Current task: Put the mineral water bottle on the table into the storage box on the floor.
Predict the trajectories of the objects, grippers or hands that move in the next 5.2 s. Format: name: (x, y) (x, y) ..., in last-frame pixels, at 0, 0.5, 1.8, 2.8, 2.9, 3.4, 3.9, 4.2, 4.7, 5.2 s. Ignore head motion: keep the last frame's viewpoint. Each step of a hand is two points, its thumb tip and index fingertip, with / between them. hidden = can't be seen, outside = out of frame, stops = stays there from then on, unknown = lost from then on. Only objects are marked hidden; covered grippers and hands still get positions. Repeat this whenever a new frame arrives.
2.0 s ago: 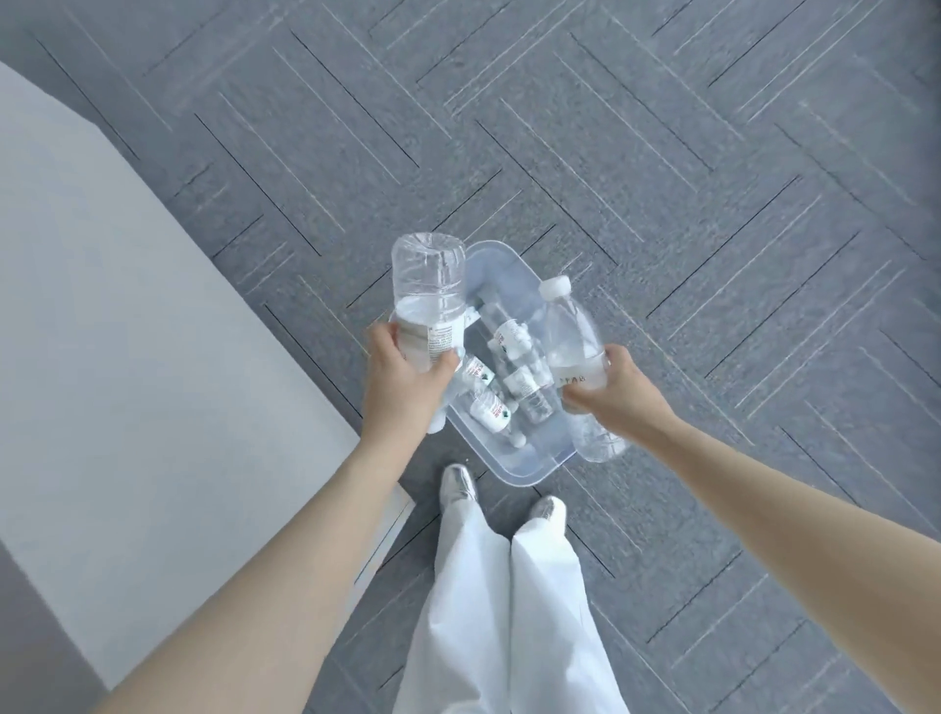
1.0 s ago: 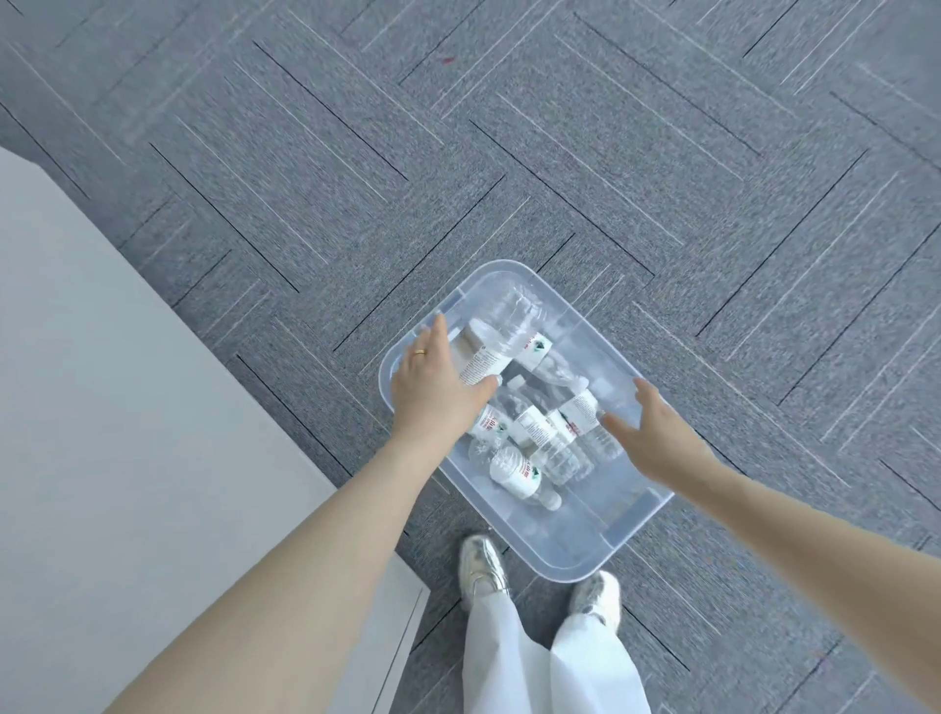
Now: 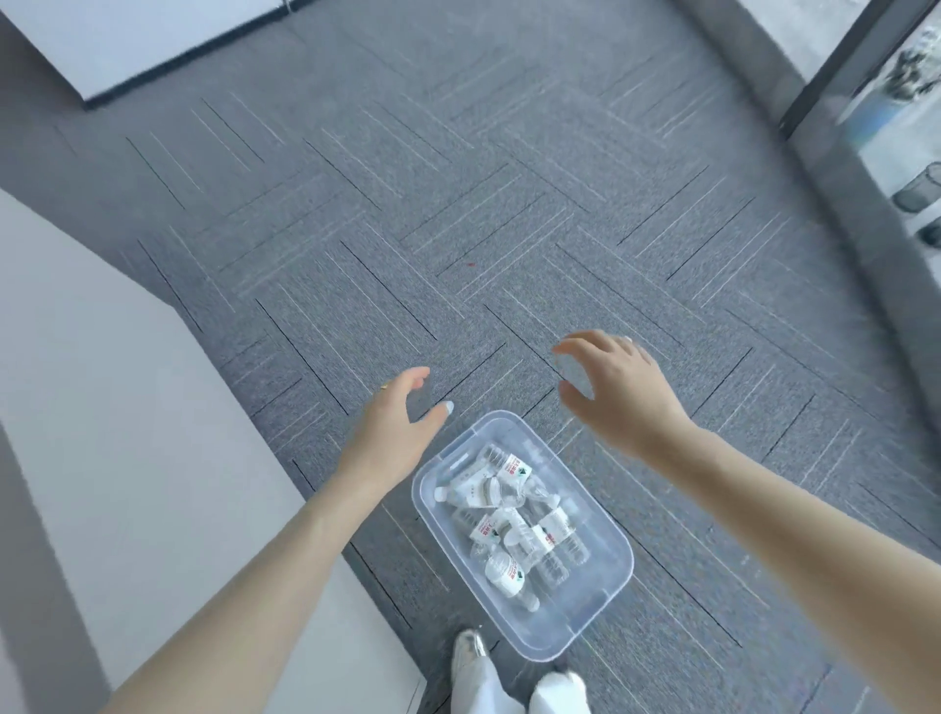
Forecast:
left hand: (446, 397)/(428, 363) outside unknown
right hand: (558, 375)/(549, 339) (394, 314)/(335, 183) unknown

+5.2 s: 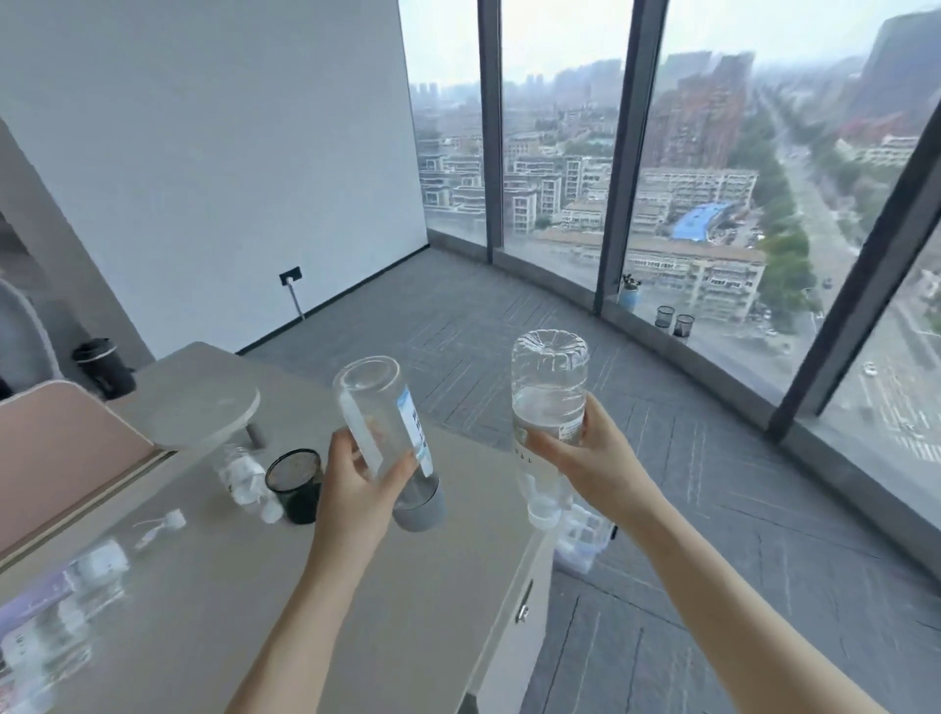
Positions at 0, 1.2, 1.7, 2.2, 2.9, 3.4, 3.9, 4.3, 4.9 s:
large clear water bottle with white cap: (547, 423) (726, 350) (672, 343) (615, 364) (580, 466) (578, 496) stops
clear bottle with gray cap and blue label: (390, 440) (596, 330) (575, 325) (553, 352) (533, 456) (525, 482) (536, 492) stops
left hand: (414, 451)/(389, 437) (615, 323)/(596, 312) (592, 315)/(576, 307) (569, 336)/(555, 334) (542, 432)/(532, 437) (534, 456)/(525, 461) (531, 458)/(516, 480) (525, 445)/(517, 451) (509, 358)/(502, 359)
right hand: (517, 430)/(536, 396) (709, 332)/(723, 321) (661, 320)/(669, 315) (609, 341)/(611, 338) (569, 452)/(578, 446) (568, 481)/(579, 465) (571, 477)/(573, 468) (559, 449)/(554, 446) (539, 346)/(526, 342)

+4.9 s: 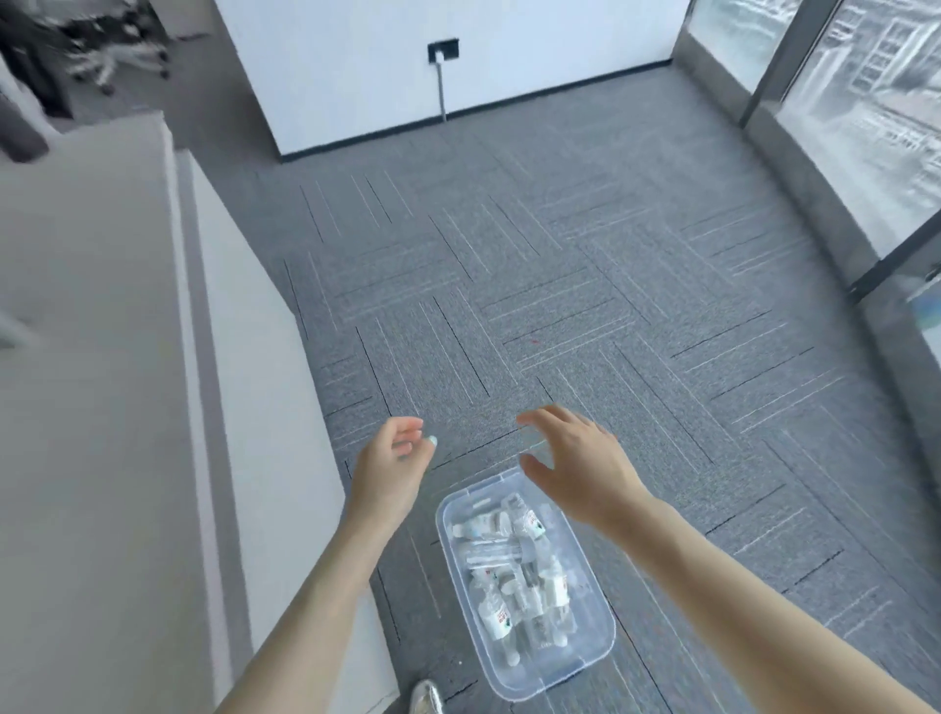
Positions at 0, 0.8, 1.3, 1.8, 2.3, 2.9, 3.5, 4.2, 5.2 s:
left hand: (429, 434)/(424, 420) outside unknown
right hand: (519, 444)/(510, 406) outside outside outside outside outside outside outside outside

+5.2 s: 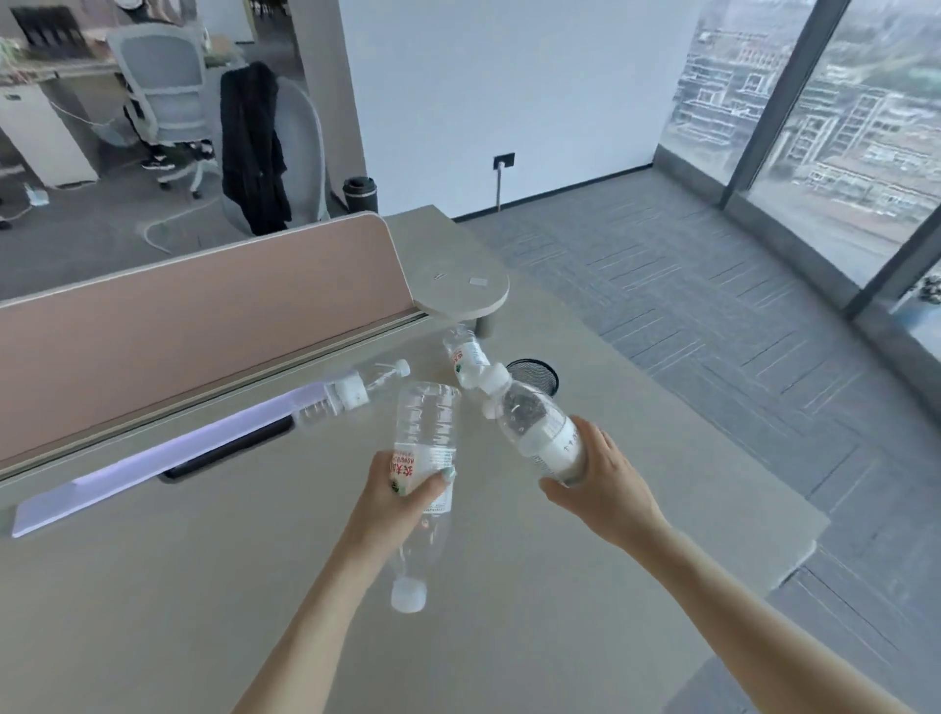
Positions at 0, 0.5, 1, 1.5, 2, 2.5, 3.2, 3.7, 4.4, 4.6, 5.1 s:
water bottle with red and white label: (422, 486) (688, 517) (937, 544) (892, 436) (815, 374) (735, 406) (687, 459) (764, 519) (764, 519) (764, 519) hidden
rounded water bottle with white label: (541, 430) (863, 512) outside outside outside (818, 461) (714, 546) (714, 546) (714, 546) (714, 546) hidden
left hand: (451, 467)/(426, 457) (754, 552)/(704, 492) outside outside (881, 363)/(837, 348) (796, 386)/(766, 382) (728, 447)/(708, 433) (772, 471)/(765, 449) (798, 361)/(777, 343) (800, 351)/(775, 328) (761, 477)/(712, 432)
right hand: (544, 477)/(559, 419) (893, 574)/(934, 518) outside outside outside (861, 442)/(865, 435) (761, 514)/(766, 497) (814, 505)/(819, 494) (841, 361)/(822, 341) (839, 335)/(815, 308) (820, 368)/(781, 334)

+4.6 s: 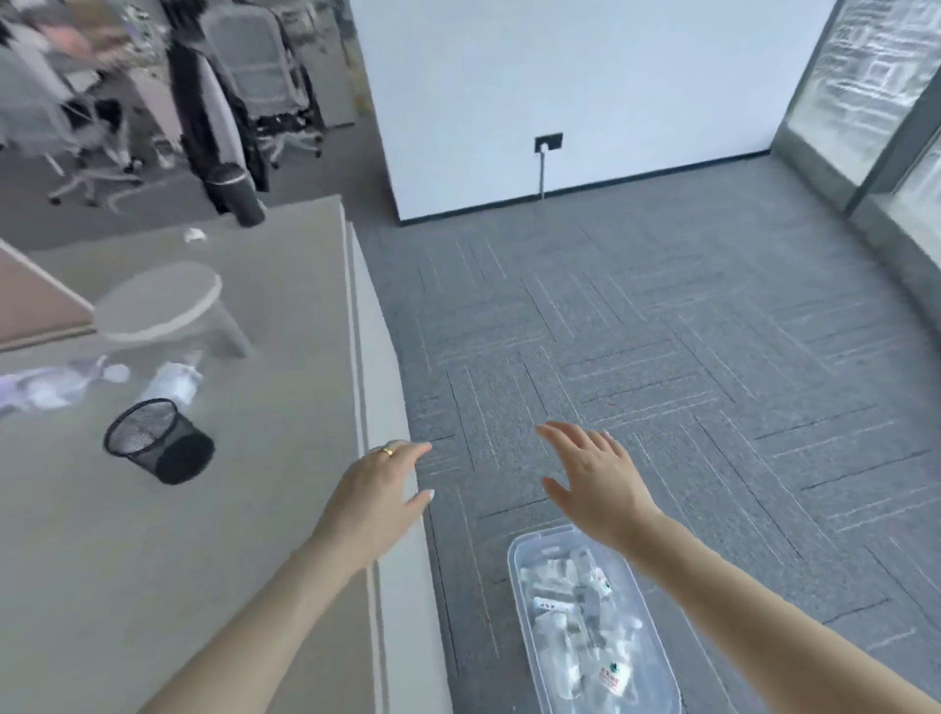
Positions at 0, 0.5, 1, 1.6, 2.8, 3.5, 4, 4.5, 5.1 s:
rounded water bottle with white label: (59, 386) (59, 386) (59, 386) (59, 386) (59, 386) outside outside outside outside
water bottle with red and white label: (174, 384) (174, 384) (174, 384) (174, 384) (174, 384) (169, 395) (109, 403) outside outside
left hand: (431, 481)/(431, 434) outside outside outside (37, 426)/(47, 378) outside outside outside outside
right hand: (538, 469)/(535, 415) (97, 555)/(101, 479) outside outside (128, 381)/(169, 349) (145, 381)/(191, 350) (89, 422)/(123, 357) outside outside

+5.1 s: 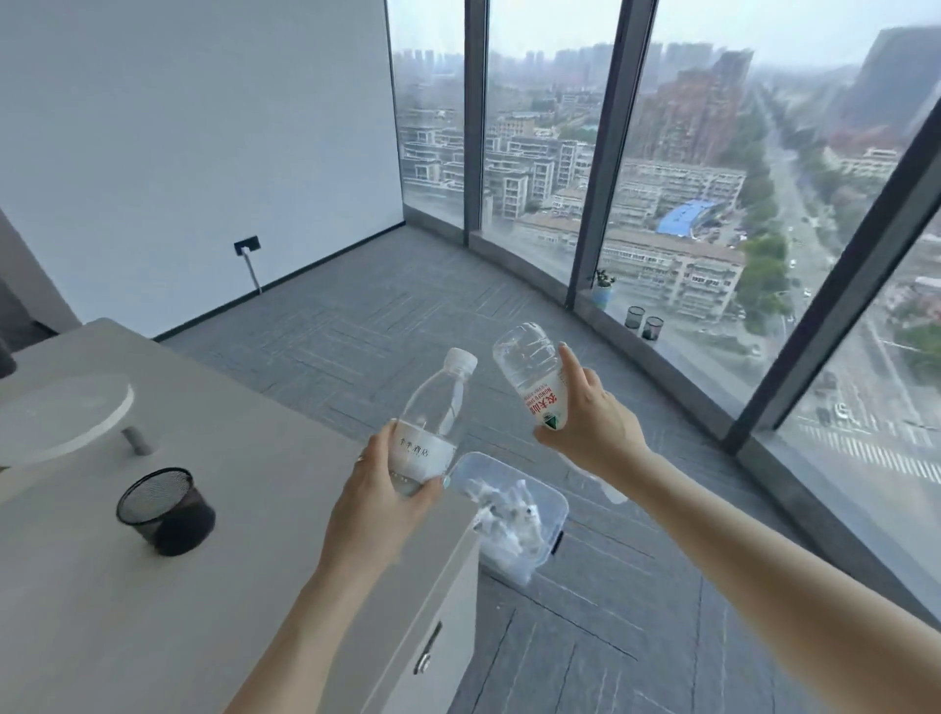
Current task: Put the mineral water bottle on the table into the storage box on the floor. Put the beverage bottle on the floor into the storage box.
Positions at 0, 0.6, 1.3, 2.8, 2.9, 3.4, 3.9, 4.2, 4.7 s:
rounded water bottle with white label: (428, 434) (573, 395) (496, 382) (499, 439) (499, 439) hidden hidden hidden hidden
water bottle with red and white label: (551, 402) (696, 417) (579, 424) (520, 523) (520, 523) (520, 523) hidden hidden hidden
left hand: (440, 478)/(397, 418) (584, 428)/(545, 383) (504, 395)/(481, 378) (494, 433)/(493, 432) (505, 429)/(504, 428) (615, 329)/(618, 323) (870, 351)/(880, 340) outside outside
right hand: (535, 427)/(563, 339) (674, 435)/(707, 364) (566, 420)/(583, 391) (548, 447)/(551, 441) (557, 441)/(560, 435) (668, 350)/(677, 340) outside outside outside

